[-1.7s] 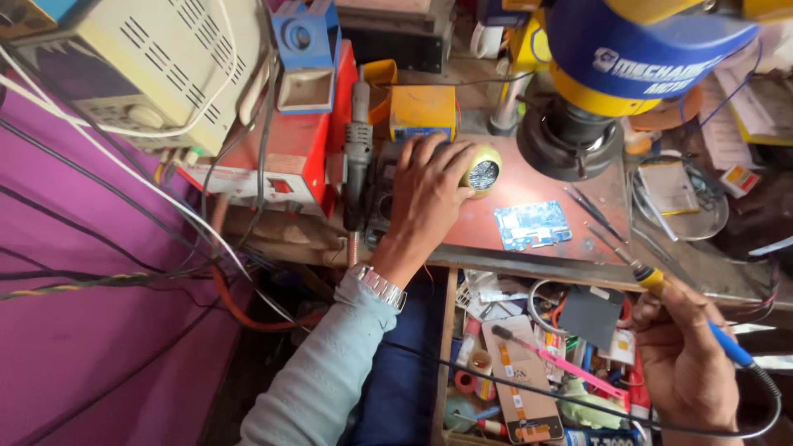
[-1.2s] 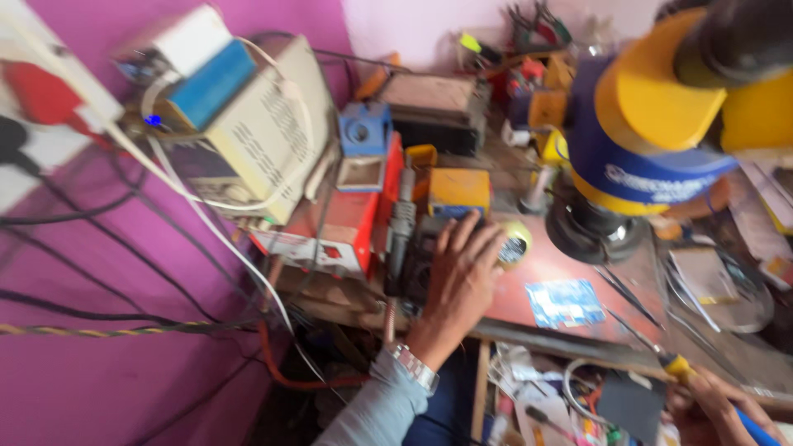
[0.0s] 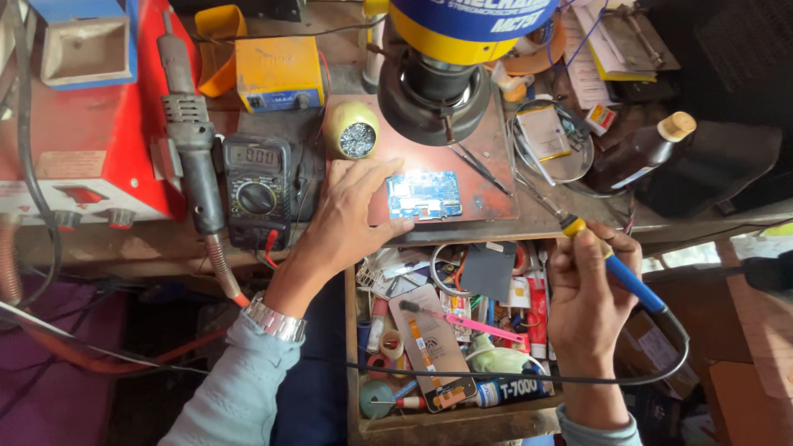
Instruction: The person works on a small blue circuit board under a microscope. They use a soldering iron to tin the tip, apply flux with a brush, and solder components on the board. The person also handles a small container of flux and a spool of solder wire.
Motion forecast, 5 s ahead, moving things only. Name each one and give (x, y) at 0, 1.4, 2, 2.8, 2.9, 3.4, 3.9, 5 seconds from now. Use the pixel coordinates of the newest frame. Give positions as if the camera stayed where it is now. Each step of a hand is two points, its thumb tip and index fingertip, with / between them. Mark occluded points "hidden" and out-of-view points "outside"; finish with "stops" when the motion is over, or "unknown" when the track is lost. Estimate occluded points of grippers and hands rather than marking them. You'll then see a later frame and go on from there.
blue-handled soldering iron: (607, 260) (356, 243) outside (45, 10) (29, 16) hidden hidden hidden
small blue circuit board: (424, 196) hidden hidden hidden hidden (413, 194) (430, 189) (401, 188)
left hand: (407, 224)/(398, 165) (66, 225)/(14, 181) (104, 124)/(69, 79) (96, 134)/(91, 118) (88, 145)/(68, 112) (111, 264)/(66, 227) (422, 211)/(415, 171) (373, 227)/(374, 197)
right hand: (588, 240)/(593, 234) (310, 224)/(335, 212) (2, 70)/outside (65, 17)/outside (66, 35)/outside (535, 230)/(537, 206) (555, 197)/(566, 175) (390, 361)/(385, 315)

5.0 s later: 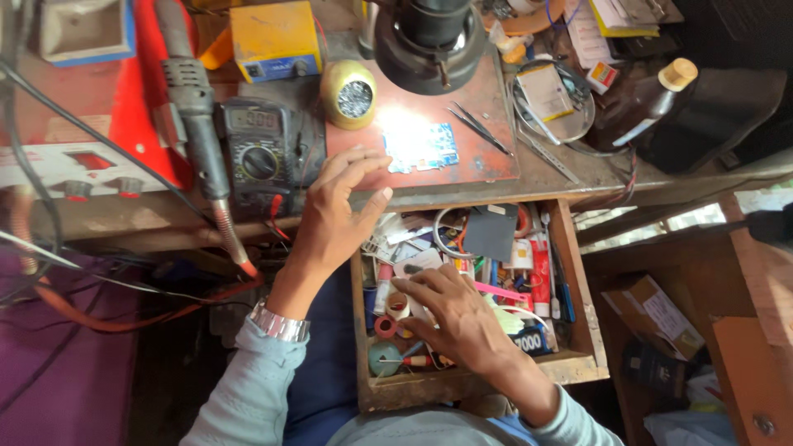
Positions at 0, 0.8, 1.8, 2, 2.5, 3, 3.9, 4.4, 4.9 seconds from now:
small rectangular metal tin: hidden hidden (390, 276) (405, 204) (361, 168) (359, 153) (353, 151) (335, 148) hidden
pink solder wire spool: (385, 327) (385, 327) (385, 327) (385, 327) (385, 327) (385, 327) (384, 141) (350, 139) (365, 163)
small beige spool: (398, 305) (408, 301) (398, 348) (398, 348) (398, 348) (404, 330) (396, 344) stops
left hand: (387, 192)/(387, 161) (376, 196)/(381, 162) (371, 192)/(374, 157) (367, 184)/(364, 152) (372, 190)/(353, 148) (375, 194)/(354, 148) (373, 174)/(342, 121) (354, 167)/(327, 115) (357, 164)/(371, 134)
right hand: (405, 325)/(400, 281) (420, 309)/(417, 291) (399, 265)/(400, 253) (417, 191)/(422, 182) (416, 169)/(422, 160) (404, 345)/(396, 306) (391, 157)/(383, 135) (382, 152)/(350, 110) (363, 172)/(381, 160)

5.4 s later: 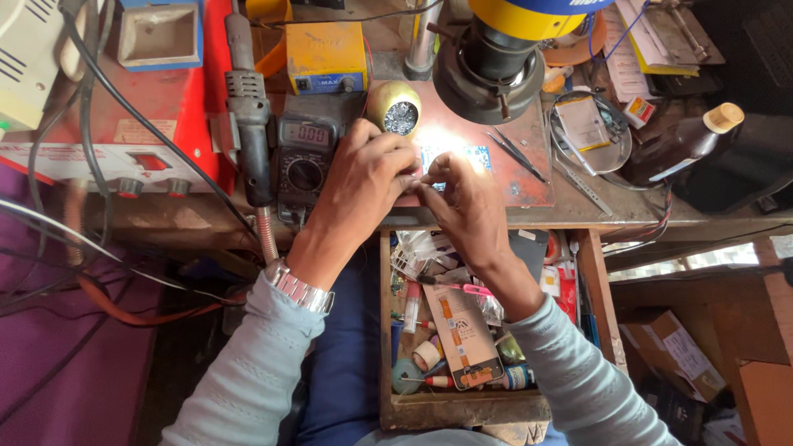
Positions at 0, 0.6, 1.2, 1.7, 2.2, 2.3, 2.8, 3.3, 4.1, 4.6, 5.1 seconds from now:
left hand: (414, 177)/(414, 161) (411, 171)/(412, 175) (416, 179)/(417, 169) (399, 258)/(399, 235) (371, 295)/(368, 274) (378, 294)/(375, 271) (390, 279)/(388, 258) (402, 279)/(402, 260) (392, 275)/(385, 258) (407, 276)/(400, 256) (432, 267)/(429, 236)
right hand: (421, 190)/(437, 172) (429, 190)/(451, 177) (519, 220)/(535, 203) (577, 197)/(586, 182) (551, 222)/(558, 203) (568, 234)/(578, 215) (580, 303)/(585, 285) (598, 260)/(608, 240) (475, 34)/(494, 13) (481, 28)/(489, 32) (510, 158)/(539, 89)

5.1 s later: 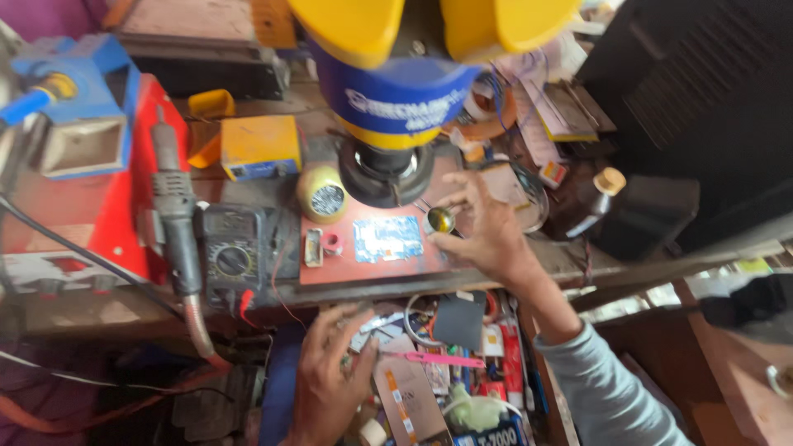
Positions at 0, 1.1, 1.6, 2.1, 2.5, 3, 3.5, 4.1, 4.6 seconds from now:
small round metal flux cup: (440, 221) (440, 242) stops
brown bottle: (585, 207) (581, 219) (476, 375) (458, 351) (473, 334) (502, 290) (508, 217) (501, 211) (507, 206)
tan bottle cap: (610, 181) (592, 200) (468, 357) (444, 341) (451, 328) (412, 294) (367, 353) stops
left hand: (373, 343)/(367, 312) (460, 341)/(459, 309) (491, 376)/(491, 333) (487, 353)/(458, 315) (475, 339)/(455, 306) (444, 285)/(413, 290) (395, 355)/(384, 334) (391, 358)/(382, 339) (391, 361)/(380, 339)
right hand: (433, 233)/(448, 174) (552, 222)/(602, 201) (445, 399)/(458, 343) (447, 375)/(470, 320) (459, 363)/(480, 308) (487, 308)/(506, 265) (489, 241)/(475, 214) (483, 233)/(468, 209) (491, 229)/(476, 204)

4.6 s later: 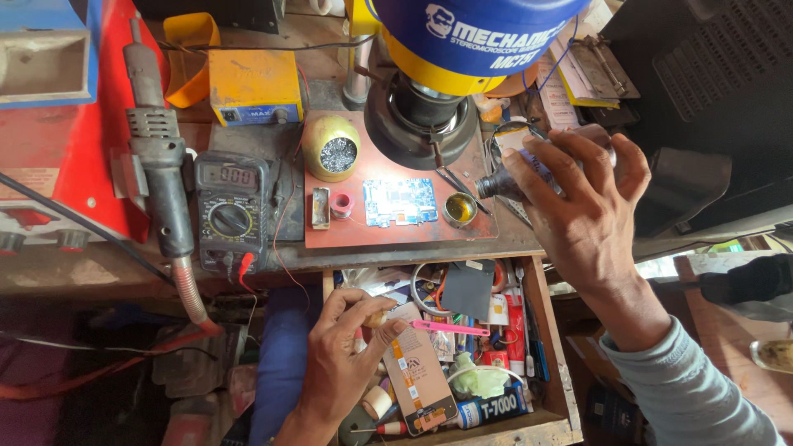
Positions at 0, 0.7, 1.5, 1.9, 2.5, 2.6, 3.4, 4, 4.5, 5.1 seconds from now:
brown bottle: (548, 166) (538, 241) (528, 305) (524, 315) (530, 307) (530, 290) (516, 286) (534, 284) (633, 113) (630, 131)
tan bottle cap: (375, 318) (449, 277) (588, 291) (576, 303) (550, 286) (587, 272) (571, 265) (561, 243) (668, 71) (666, 100)
left hand: (403, 328)/(390, 304) (462, 298)/(443, 252) (562, 308)/(553, 210) (562, 332)/(561, 238) (574, 345)/(568, 263) (573, 307)/(550, 249) (565, 289)/(542, 247) (550, 288)/(543, 234) (410, 262)/(405, 233) (407, 253)/(404, 225)
right hand: (524, 191)/(514, 161) (505, 263)/(537, 215) (497, 326)/(527, 269) (507, 343)/(523, 274) (512, 342)/(521, 273) (504, 324)/(529, 258) (494, 322)/(528, 259) (520, 313)/(528, 253) (617, 112)/(647, 63) (608, 124)/(645, 55)

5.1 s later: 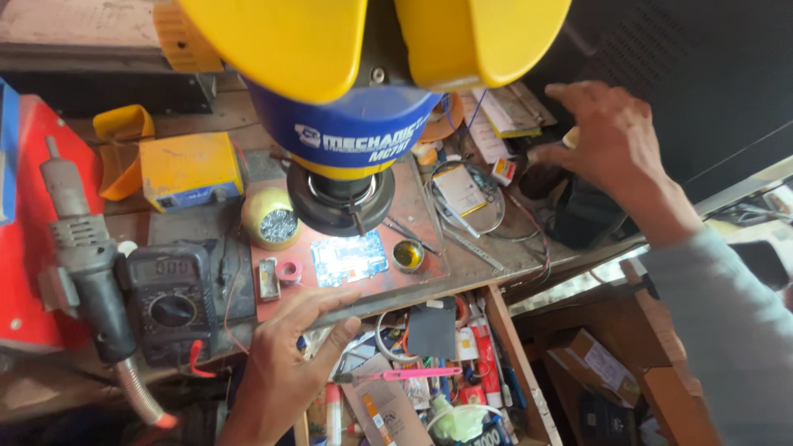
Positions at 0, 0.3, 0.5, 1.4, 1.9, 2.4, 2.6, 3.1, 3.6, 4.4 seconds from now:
thin silver-handled brush tool: (458, 218) (458, 218) (456, 207) (491, 239) (437, 248) (434, 263) (432, 258) (433, 262) (433, 262) (418, 257)
left hand: (356, 323)/(351, 294) (365, 323)/(360, 293) (362, 326)/(357, 295) (422, 277)/(394, 241) (423, 274)/(395, 250) (420, 276)/(393, 249) stops
right hand: (535, 161)/(552, 98) (452, 220)/(452, 202) (468, 209)/(465, 191) (488, 247)/(485, 235) (442, 255)/(430, 244) (452, 266)/(427, 252) (452, 262)/(429, 250) (449, 259)/(434, 252) (438, 260)/(439, 250) (418, 249)/(424, 247)

